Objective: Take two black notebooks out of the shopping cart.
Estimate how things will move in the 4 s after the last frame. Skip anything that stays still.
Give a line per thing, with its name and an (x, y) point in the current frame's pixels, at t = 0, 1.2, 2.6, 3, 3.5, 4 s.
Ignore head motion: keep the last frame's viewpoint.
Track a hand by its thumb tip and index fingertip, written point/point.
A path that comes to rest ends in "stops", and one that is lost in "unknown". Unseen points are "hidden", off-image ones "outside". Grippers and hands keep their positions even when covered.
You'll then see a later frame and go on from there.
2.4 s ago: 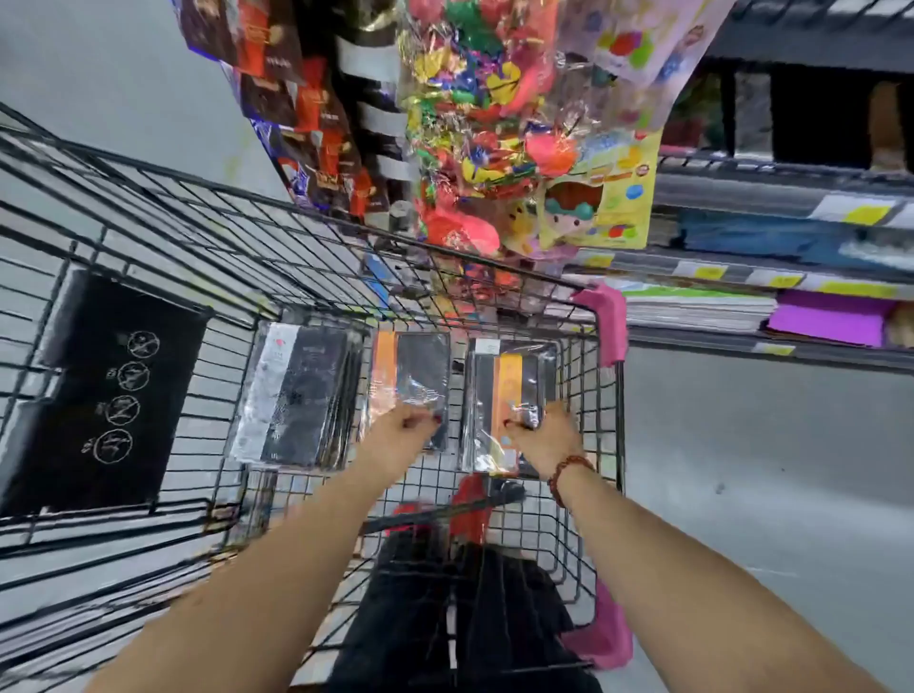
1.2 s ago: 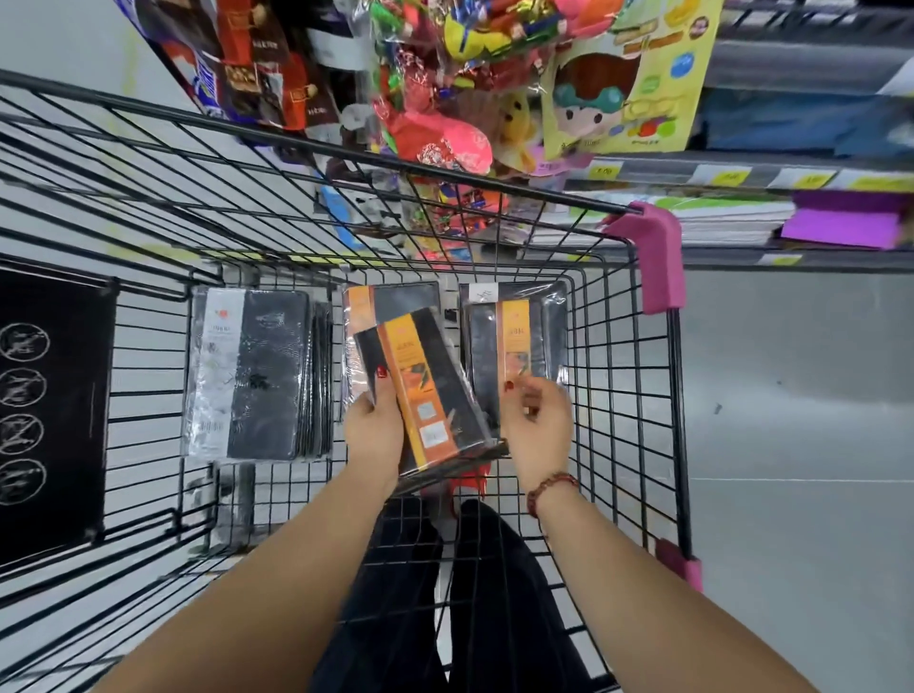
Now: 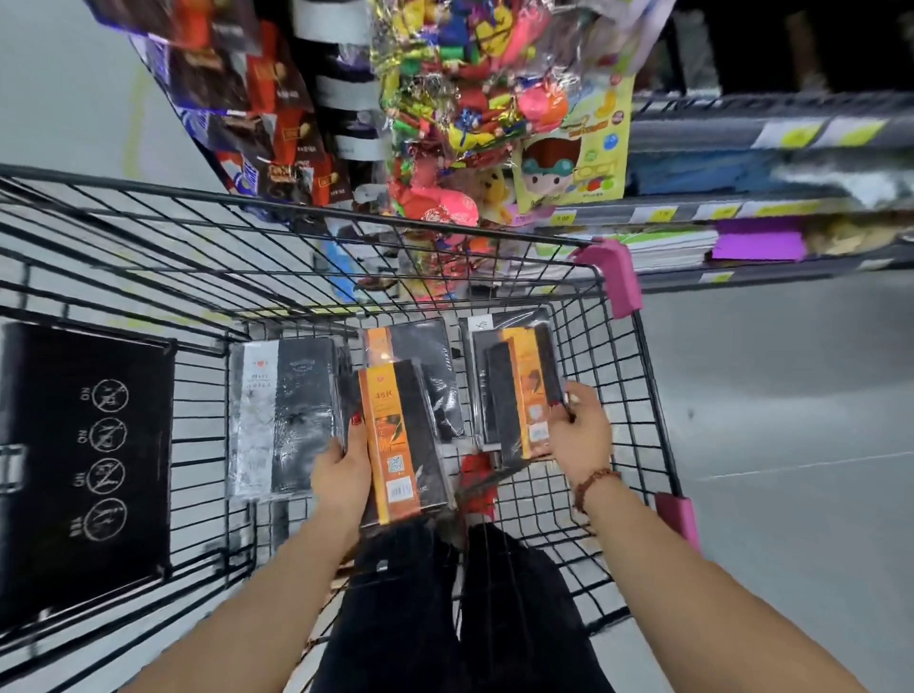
small black notebook with yellow-orange band: (400, 440) outside outside outside outside outside
small black notebook with yellow-orange band: (524, 393) outside outside outside outside outside
left hand: (361, 422)/(374, 450) outside outside outside outside outside
right hand: (556, 408)/(558, 386) outside outside outside outside outside

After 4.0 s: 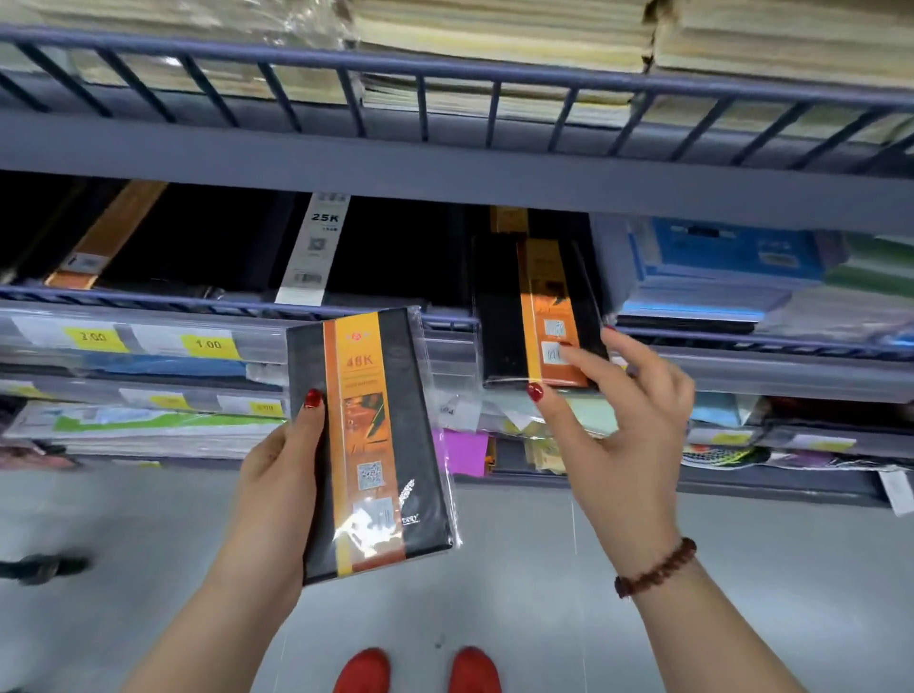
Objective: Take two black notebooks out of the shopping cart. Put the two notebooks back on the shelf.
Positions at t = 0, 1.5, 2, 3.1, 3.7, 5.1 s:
small black notebook with yellow-orange band: (371, 440) (525, 301) (530, 262) (532, 269) stops
left hand: (325, 398)/(363, 419) (489, 395)/(472, 313) (505, 308)/(491, 263) unknown
right hand: (536, 385)/(559, 348) (519, 382)/(551, 299) (547, 315)/(540, 284) outside unknown

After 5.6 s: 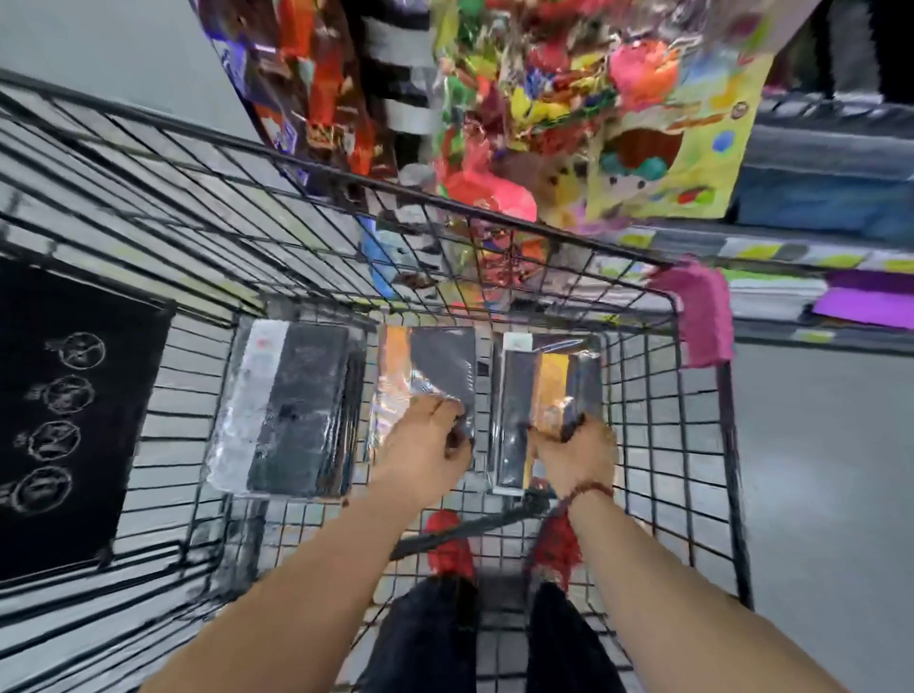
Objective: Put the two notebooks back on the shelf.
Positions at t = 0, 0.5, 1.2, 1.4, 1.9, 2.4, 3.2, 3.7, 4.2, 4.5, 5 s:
small black notebook with yellow-orange band: (550, 412) (548, 406) (432, 415) (420, 425) (419, 427) (402, 422) outside outside outside outside outside
black notebook with white 25K band: (540, 400) (540, 400) (544, 414) (538, 414) (528, 417) (538, 421) outside outside outside outside outside
left hand: (464, 438)/(464, 406) (471, 423)/(465, 403) (408, 401)/(407, 436) (395, 411)/(390, 448) (395, 413)/(386, 451) (372, 407)/(375, 442) outside outside outside outside outside
right hand: (513, 429)/(554, 443) (539, 417)/(547, 424) (540, 429)/(583, 393) (518, 448)/(573, 395) (505, 456)/(575, 438) (574, 431)/(585, 387) outside unknown

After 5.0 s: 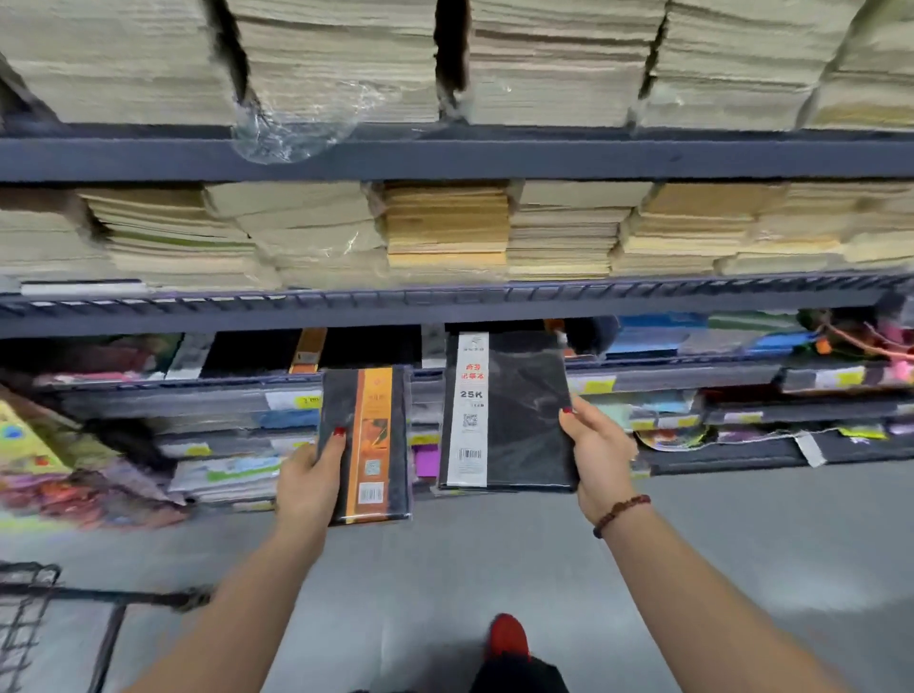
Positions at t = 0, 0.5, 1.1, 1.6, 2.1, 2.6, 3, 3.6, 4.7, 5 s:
small black notebook with yellow-orange band: (366, 444) (378, 419) (381, 428) (376, 425) (406, 406) (530, 372) (572, 352) (570, 337) (562, 343) (562, 343)
black notebook with white 25K band: (508, 410) (475, 358) (469, 343) stops
left hand: (340, 433)/(352, 460) (352, 413)/(363, 436) (359, 422)/(370, 443) (353, 416)/(360, 442) (381, 400)/(390, 425) (514, 378)/(506, 375) (555, 394)/(529, 355) (553, 353)/(536, 325) (307, 488)/(279, 446) outside
right hand: (561, 418)/(558, 396) (509, 339)/(507, 329) (461, 362)/(483, 342) (462, 357)/(462, 334) (483, 365)/(481, 343) (541, 404)/(549, 369) (577, 372)/(593, 345) (574, 357)/(580, 332) (385, 460)/(375, 417) (98, 685)/(89, 608)

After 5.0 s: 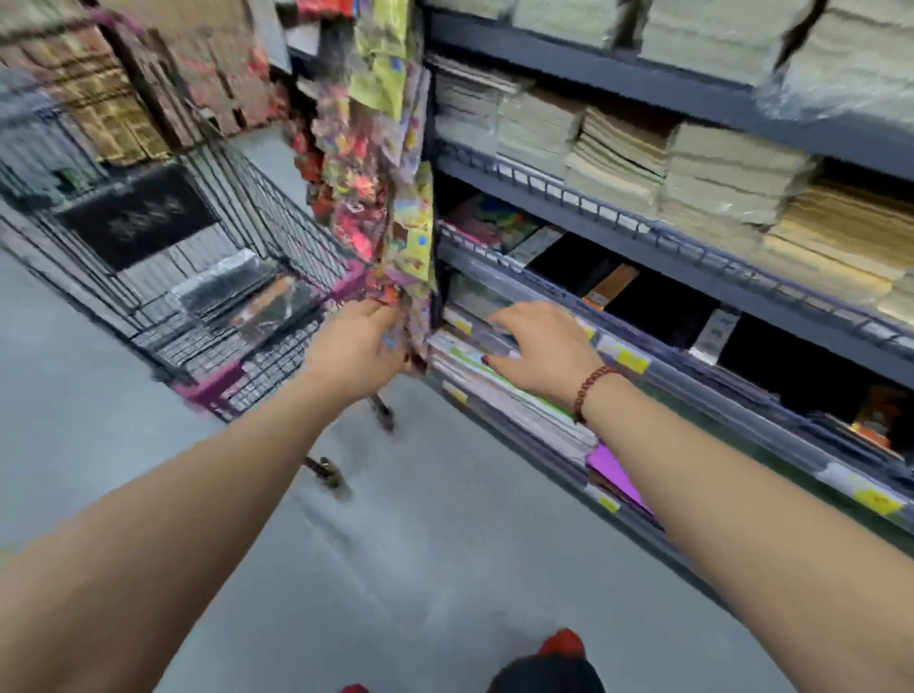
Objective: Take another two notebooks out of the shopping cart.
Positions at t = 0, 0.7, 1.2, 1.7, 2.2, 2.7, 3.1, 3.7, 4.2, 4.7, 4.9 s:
black leather notebook with orange side band: (271, 306) (271, 306) (271, 306) (271, 306) (271, 306) (271, 306) (271, 306) (271, 297) (250, 276) (239, 279) (237, 277)
black leather notebook with orange side band: hidden hidden hidden hidden hidden hidden hidden hidden (274, 284) (279, 305) (282, 313)
left hand: (401, 350)/(396, 318) (62, 363)/(55, 323) (71, 253)/(71, 223) (73, 224)/(89, 200) (155, 226)/(177, 211) (208, 254)/(230, 245) (228, 284)/(250, 279) (235, 280)/(250, 277) (238, 261)/(228, 272) (231, 265)/(220, 269) (230, 264)/(216, 267)
right hand: (484, 355)/(489, 322) (164, 339)/(177, 308) (170, 258)/(179, 244) (157, 234)/(172, 227) (200, 261)/(226, 257) (247, 282)/(266, 286) (259, 287)/(280, 310) (268, 304)/(270, 301) (260, 284)/(264, 287) (262, 301)/(287, 337) (272, 320)/(285, 337)

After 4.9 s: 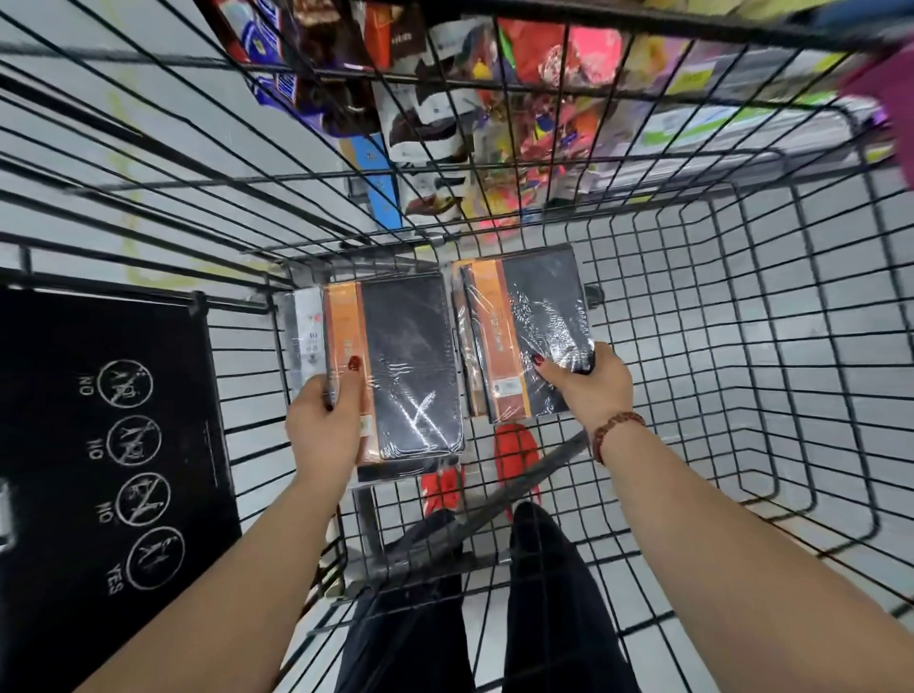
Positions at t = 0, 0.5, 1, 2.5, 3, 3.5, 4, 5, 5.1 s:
black leather notebook with orange side band: (394, 369) (377, 381) (634, 409) outside outside outside outside outside outside
black leather notebook with orange side band: (528, 334) (612, 343) outside outside outside outside outside outside outside
left hand: (348, 366)/(353, 399) (314, 364)/(302, 415) (615, 405)/(535, 451) outside outside outside outside outside outside
right hand: (537, 359)/(566, 356) (658, 374)/(656, 376) outside outside outside outside outside outside outside

